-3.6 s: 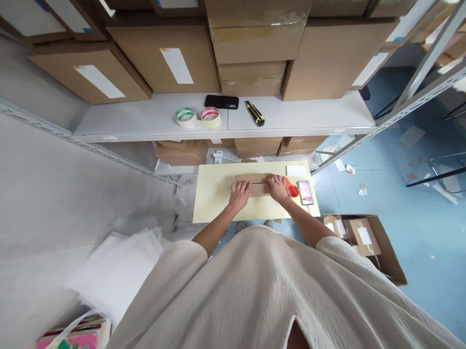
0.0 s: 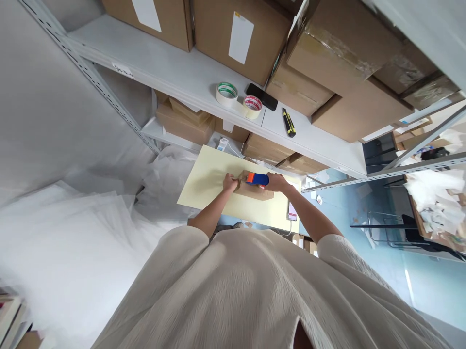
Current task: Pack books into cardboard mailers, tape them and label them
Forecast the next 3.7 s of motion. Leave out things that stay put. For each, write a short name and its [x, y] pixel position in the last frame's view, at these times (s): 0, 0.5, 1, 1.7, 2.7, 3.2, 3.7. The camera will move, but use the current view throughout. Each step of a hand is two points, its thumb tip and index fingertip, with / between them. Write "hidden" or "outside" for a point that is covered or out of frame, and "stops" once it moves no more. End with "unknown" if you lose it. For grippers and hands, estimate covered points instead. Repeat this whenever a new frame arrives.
blue and orange tape dispenser: [257, 179] [257, 179] [258, 178] [294, 192] [284, 190] [285, 188] [290, 183]
left hand: [239, 181]/[234, 176] [240, 182]/[243, 171] [244, 187]/[248, 169] [243, 185]/[247, 173] stops
right hand: [263, 187]/[266, 180] [264, 187]/[265, 180] [263, 186]/[265, 179] [301, 200]/[299, 194] [279, 196]/[283, 191] [285, 194]/[284, 190] [292, 191]/[291, 185]

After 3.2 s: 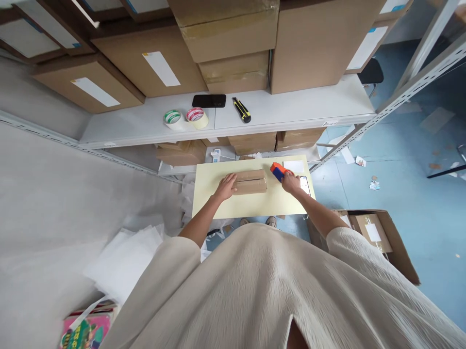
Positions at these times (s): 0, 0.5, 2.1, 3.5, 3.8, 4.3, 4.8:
blue and orange tape dispenser: [280, 173] [279, 166] [279, 181] [270, 174] [259, 179] [254, 185] [265, 188]
left hand: [236, 189]/[238, 175] [237, 189]/[238, 175] [241, 197]/[244, 186] [244, 184]/[245, 178] [244, 172]/[244, 173] [243, 182]/[241, 178] [251, 183]/[247, 175]
right hand: [284, 178]/[284, 174] [284, 173]/[284, 167] [280, 187]/[280, 183] [269, 179]/[277, 178] [257, 191]/[267, 181] [252, 196]/[261, 188] [265, 199]/[274, 193]

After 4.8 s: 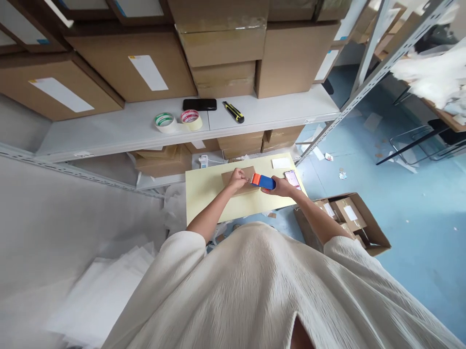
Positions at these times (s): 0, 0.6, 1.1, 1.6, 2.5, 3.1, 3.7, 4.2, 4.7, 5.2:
blue and orange tape dispenser: [263, 182] [282, 188] [271, 195] [267, 197] [267, 200] [266, 188] [272, 199] [270, 192] [273, 198] [268, 191]
left hand: [249, 179]/[244, 173] [259, 171]/[259, 164] [255, 175]/[257, 171] [256, 176]/[258, 169] [257, 193]/[262, 183] [259, 177]/[257, 163] [256, 185]/[257, 171] [262, 175]/[257, 164] [258, 176]/[255, 163] [261, 172]/[256, 161]
right hand: [264, 192]/[271, 185] [281, 195]/[287, 193] [270, 202]/[272, 201] [266, 202]/[268, 203] [267, 206]/[269, 206] [267, 191]/[267, 194] [273, 203]/[274, 204] [269, 196]/[270, 197] [273, 202]/[274, 203] [268, 194]/[268, 196]

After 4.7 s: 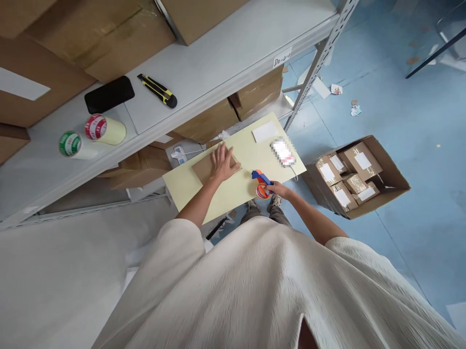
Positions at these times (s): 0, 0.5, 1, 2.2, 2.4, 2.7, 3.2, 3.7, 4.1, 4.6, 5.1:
small brown cardboard mailer: [216, 166] [221, 166] [224, 162] [218, 162] [218, 163] [219, 164] [220, 163] [220, 173] [225, 178] [227, 179] [219, 172]
blue and orange tape dispenser: [261, 183] [254, 176] [260, 182] [257, 182] [254, 183] [253, 177] [265, 167] [240, 92] [218, 56] [215, 50] [215, 50]
left hand: [238, 162]/[231, 147] [240, 157]/[231, 144] [227, 147]/[215, 141] [240, 158]/[229, 147] [239, 159]/[230, 148] [239, 160]/[230, 148] [234, 163]/[231, 148] [231, 169]/[224, 158] [231, 175]/[223, 164] [213, 180]/[204, 173] [199, 179]/[191, 174]
right hand: [262, 189]/[264, 188] [254, 181]/[256, 181] [259, 187]/[263, 186] [261, 188]/[262, 186] [257, 188]/[258, 184] [257, 181]/[257, 175] [267, 175]/[272, 164] [253, 99]/[254, 92] [228, 58]/[221, 41] [232, 162]/[232, 157] [226, 164]/[230, 152]

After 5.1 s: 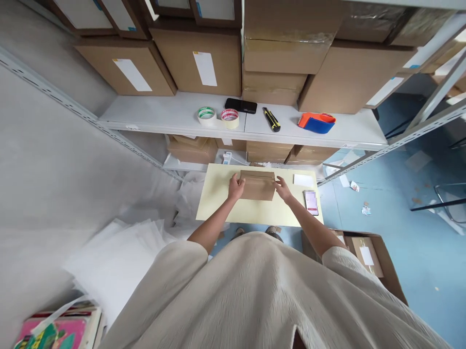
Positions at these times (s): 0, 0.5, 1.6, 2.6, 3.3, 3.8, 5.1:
white shipping label: hidden hidden [302, 179] [306, 177] [320, 183] [329, 187] [253, 177]
left hand: [243, 180]/[237, 174] [255, 192]/[257, 180] [270, 187]/[268, 180] [296, 190]/[298, 186] [303, 187]/[306, 178] [303, 189]/[307, 178] [260, 178]/[253, 179]
right hand: [271, 181]/[275, 176] [267, 193]/[271, 181] [300, 185]/[297, 181] [316, 176]/[316, 177] [328, 179]/[329, 184] [333, 187]/[337, 191] [259, 181]/[259, 182]

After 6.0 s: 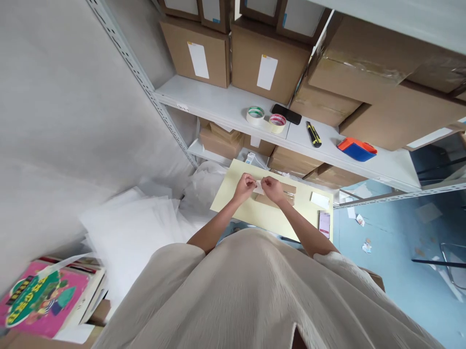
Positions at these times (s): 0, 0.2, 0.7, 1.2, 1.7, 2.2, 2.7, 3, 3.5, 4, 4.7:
small brown cardboard mailer: [275, 193] [275, 193] [275, 193] [275, 193] [275, 193] [275, 193] [276, 194] [275, 194] [273, 192] [291, 201] [357, 298]
white shipping label: [258, 186] [258, 180] [262, 177] [257, 176] [273, 176] [280, 184] [278, 189] [278, 189] [276, 190] [294, 201] [363, 304]
white label backing paper: hidden [248, 174] [210, 174] hidden hidden hidden hidden hidden hidden hidden hidden
left hand: [256, 184]/[250, 180] [246, 184]/[242, 178] [205, 182]/[204, 178] [214, 180]/[211, 177] [259, 172]/[257, 176] [267, 187]/[268, 181] [266, 191]/[268, 184] [267, 193]/[272, 187] [269, 197]/[267, 184] [282, 204]/[285, 191] [347, 294]/[356, 284]
right hand: [262, 182]/[262, 185] [268, 178]/[267, 181] [274, 173]/[273, 178] [267, 172]/[268, 177] [280, 183]/[280, 186] [289, 190]/[289, 191] [287, 197]/[284, 193] [285, 196]/[284, 193] [280, 200]/[286, 191] [295, 216]/[306, 205] [355, 324]/[375, 321]

